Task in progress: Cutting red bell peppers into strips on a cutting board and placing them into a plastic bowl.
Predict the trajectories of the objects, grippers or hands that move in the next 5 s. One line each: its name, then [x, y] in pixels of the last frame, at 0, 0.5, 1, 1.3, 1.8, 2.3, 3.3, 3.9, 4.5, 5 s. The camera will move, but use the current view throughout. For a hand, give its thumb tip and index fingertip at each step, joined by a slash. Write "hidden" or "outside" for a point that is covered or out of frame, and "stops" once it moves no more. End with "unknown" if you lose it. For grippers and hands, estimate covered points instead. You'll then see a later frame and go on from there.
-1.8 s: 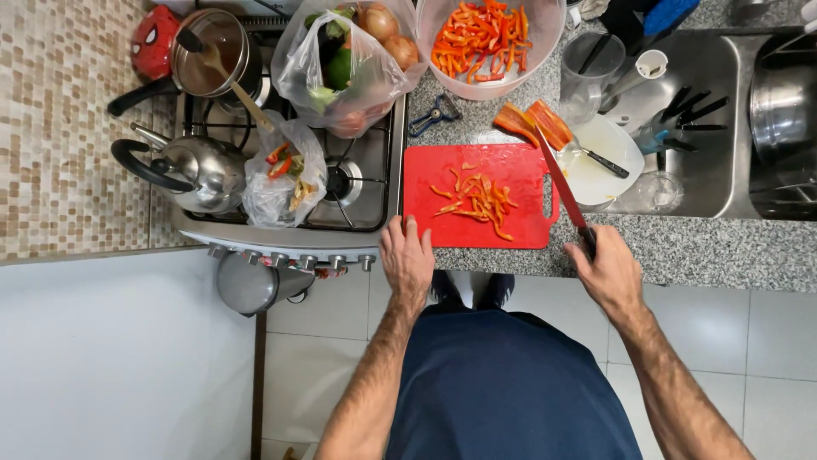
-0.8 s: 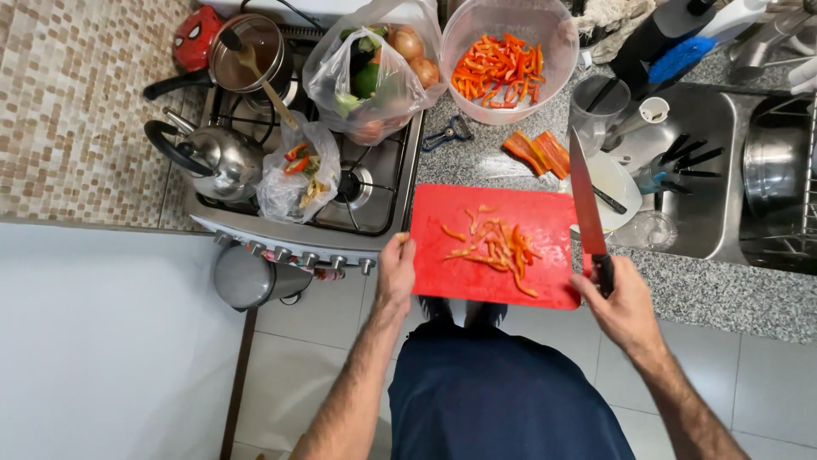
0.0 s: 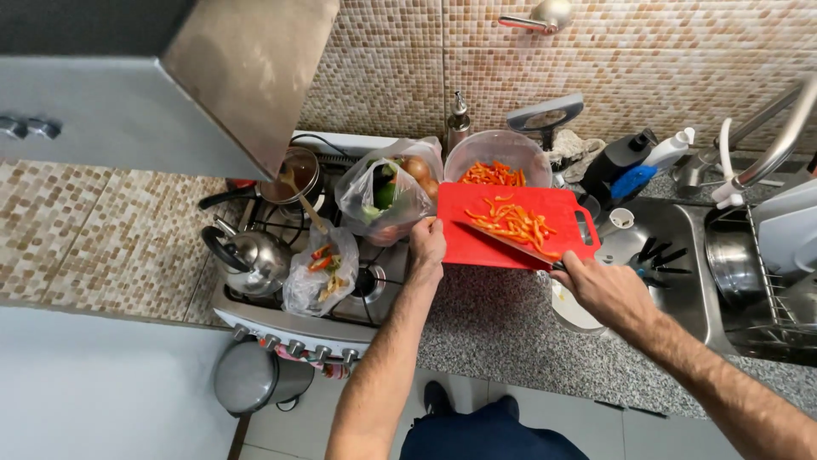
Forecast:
red plastic cutting board: [513, 226] [507, 215] [478, 219] [474, 227] [478, 328] [499, 300] stops
large black-handled kitchen knife: [526, 249] [531, 198] [550, 221] [562, 203] [572, 273] [634, 363] [567, 351] [545, 364] [539, 354] [558, 338]
pile of thin red pepper strips: [513, 224] [518, 186] [504, 200] [495, 183] hidden hidden hidden hidden hidden hidden
wide red bell pepper piece: [547, 251] [547, 251] [547, 251] [547, 251] [547, 251] [547, 251] [491, 313] [474, 319] [484, 325] [481, 304]
narrow red bell pepper piece: [525, 246] [525, 246] [525, 246] [525, 246] [525, 246] [525, 246] [496, 287] [485, 287] [472, 274] [478, 277]
left hand: [440, 217]/[439, 217] [435, 213]/[436, 214] [405, 223]/[409, 222] [397, 235]/[403, 233] [401, 339]/[406, 329] [495, 271]/[506, 263] [478, 310]/[482, 295] [477, 291]/[478, 281] [483, 338]/[479, 317] [473, 293]/[477, 288]
right hand: [562, 275]/[575, 274] [568, 212]/[586, 214] [597, 235]/[619, 227] [574, 208]/[600, 212] [593, 317]/[597, 331] [636, 409]/[639, 422] [582, 398]/[585, 413] [560, 405]/[566, 419] [561, 399]/[569, 412] [590, 377]/[600, 391]

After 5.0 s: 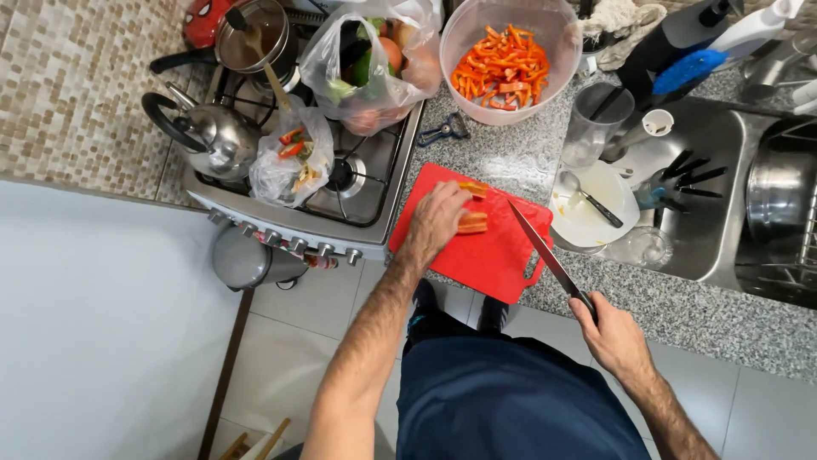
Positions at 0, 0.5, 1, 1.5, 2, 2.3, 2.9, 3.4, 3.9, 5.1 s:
large black-handled kitchen knife: [551, 261] [570, 259] [560, 254] [536, 252] [522, 241] [519, 241] [522, 236] [514, 243] [490, 215] [497, 212]
wide red bell pepper piece: [470, 224] [470, 224] [470, 210] [484, 226] [486, 224] [489, 221] [488, 219] [486, 218] hidden [481, 224]
narrow red bell pepper piece: [471, 189] [470, 204] [469, 200] [480, 216] [483, 214] [484, 213] [484, 214] hidden hidden hidden
left hand: [464, 207]/[468, 201] [457, 215]/[457, 213] [462, 203]/[456, 196] [471, 232]/[472, 214] [473, 229]/[472, 208] [476, 229]/[484, 215] [475, 226]/[489, 216] [476, 226]/[488, 217] [474, 227]/[487, 217] [474, 218]/[481, 217]
right hand: [576, 304]/[584, 318] [593, 306]/[599, 318] [586, 295]/[596, 310] [558, 288]/[568, 298] [540, 282]/[551, 290] [539, 281]/[552, 288] [541, 275]/[556, 284] [530, 275]/[546, 281] [508, 252]/[524, 260] [514, 253]/[531, 260]

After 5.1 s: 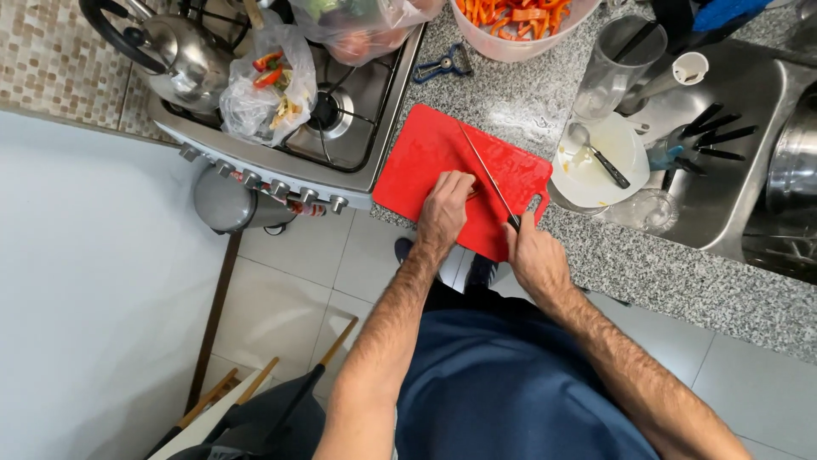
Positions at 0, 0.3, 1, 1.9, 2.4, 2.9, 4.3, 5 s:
large black-handled kitchen knife: [492, 180] [482, 183] [485, 176] [486, 176] [474, 178] [476, 176] [465, 180] [460, 180]
wide red bell pepper piece: [472, 193] [472, 191] [473, 188] [468, 193] [468, 189] [458, 192] [453, 197] [451, 195]
left hand: [466, 185]/[474, 184] [468, 185]/[474, 185] [470, 185]/[472, 181] [470, 186]/[467, 184] [472, 186]/[470, 182] [465, 189]/[465, 183] [459, 192]/[456, 185] [462, 190]/[458, 185]
right hand: [505, 226]/[522, 235] [499, 230]/[517, 238] [500, 225]/[519, 232] [500, 224]/[517, 231] [488, 221]/[507, 227] [493, 225]/[511, 231] [486, 227]/[504, 234] [481, 225]/[500, 229]

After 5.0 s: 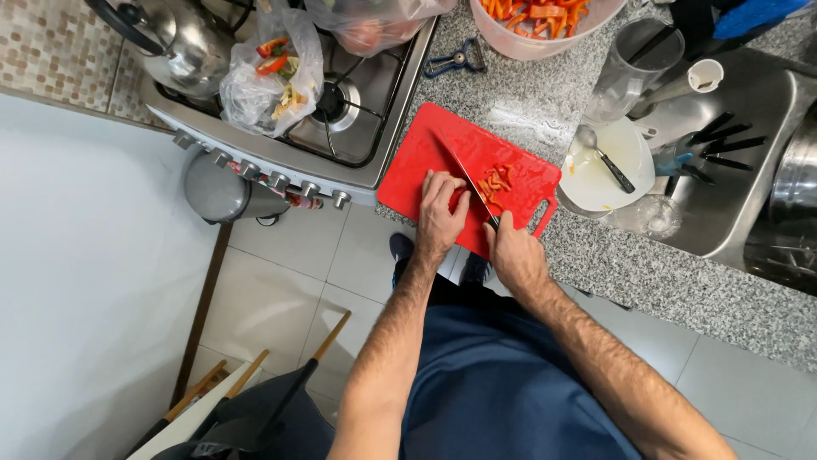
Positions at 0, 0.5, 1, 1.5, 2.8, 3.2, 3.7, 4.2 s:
right hand: [486, 228]/[504, 232] [492, 231]/[510, 240] [484, 238]/[501, 248] [485, 233]/[502, 240] [479, 234]/[497, 241] [479, 238]/[498, 247] stops

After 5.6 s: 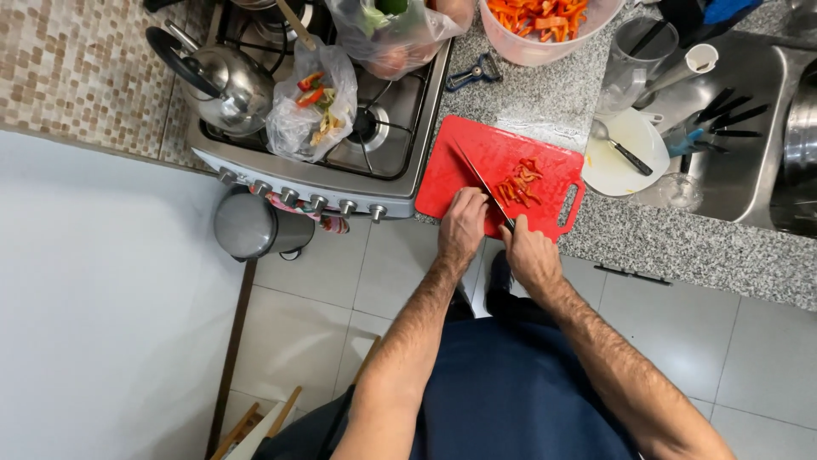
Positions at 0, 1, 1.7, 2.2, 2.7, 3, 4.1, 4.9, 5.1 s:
wide red bell pepper piece: hidden [485, 204] [480, 201] [476, 200] [471, 199] [470, 198] [469, 197] hidden hidden
left hand: [486, 204]/[488, 200] [486, 205]/[480, 201] [482, 208]/[481, 198] [476, 205]/[478, 202] [474, 205]/[477, 204] [477, 205]/[477, 203] [472, 203]/[473, 206] stops
right hand: [500, 230]/[519, 235] [506, 235]/[524, 241] [498, 235]/[516, 240] [502, 239]/[520, 245] [501, 239]/[519, 241] [503, 236]/[522, 240] [501, 239]/[520, 243] [508, 242]/[525, 244] [515, 238]/[534, 237]

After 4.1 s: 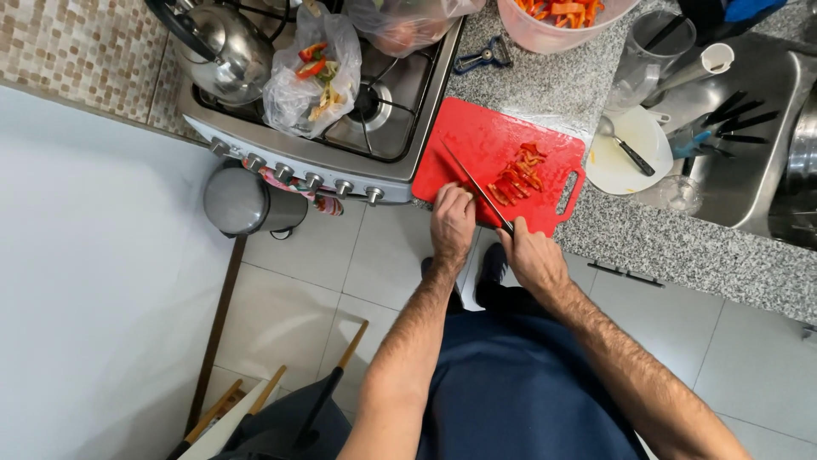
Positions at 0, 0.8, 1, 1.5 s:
large black-handled kitchen knife: [479, 188] [483, 191] [487, 188] [530, 151]
left hand: [472, 195]/[473, 199] [470, 197]/[470, 200] [472, 197]/[471, 200] [528, 190]/[569, 157]
right hand: [499, 233]/[517, 239] [505, 236]/[522, 240] [512, 233]/[532, 234] [565, 199]/[589, 193]

